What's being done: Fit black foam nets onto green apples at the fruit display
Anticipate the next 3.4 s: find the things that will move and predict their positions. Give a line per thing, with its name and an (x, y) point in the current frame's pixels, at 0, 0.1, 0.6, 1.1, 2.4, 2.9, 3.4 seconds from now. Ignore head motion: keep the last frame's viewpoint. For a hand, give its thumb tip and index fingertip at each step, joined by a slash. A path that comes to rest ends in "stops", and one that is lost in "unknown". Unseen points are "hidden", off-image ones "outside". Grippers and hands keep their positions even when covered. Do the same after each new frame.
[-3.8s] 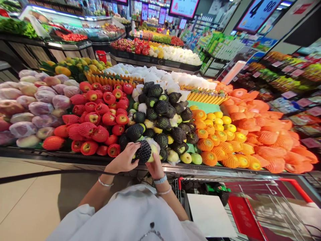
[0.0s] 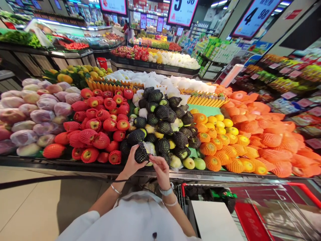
green apple in clear wrap: (144, 153) (143, 153) (148, 162) (151, 164) (148, 155) (151, 157) (149, 159)
black foam net: (141, 155) (141, 154) (147, 162) (146, 164) (146, 155) (149, 157) (148, 159)
left hand: (146, 160)/(140, 145) (146, 161)/(141, 145) (149, 168)/(149, 153) (141, 169)/(145, 150) (137, 150)/(141, 145) (137, 151)/(144, 148) (142, 152)/(146, 152)
right hand: (155, 164)/(153, 158) (149, 171)/(143, 169) (150, 163)/(149, 155) (159, 157)/(155, 151) (158, 156)/(155, 150) (155, 155)/(158, 147) (160, 168)/(152, 159)

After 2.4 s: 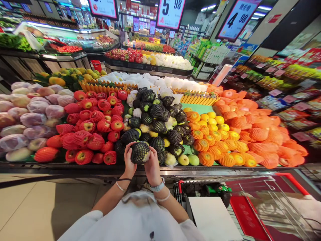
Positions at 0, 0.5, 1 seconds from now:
left hand: (131, 148)/(134, 144) (131, 149)/(137, 147) (137, 151)/(140, 151)
right hand: (151, 153)/(149, 148) (148, 153)/(151, 144) (153, 164)/(145, 156)

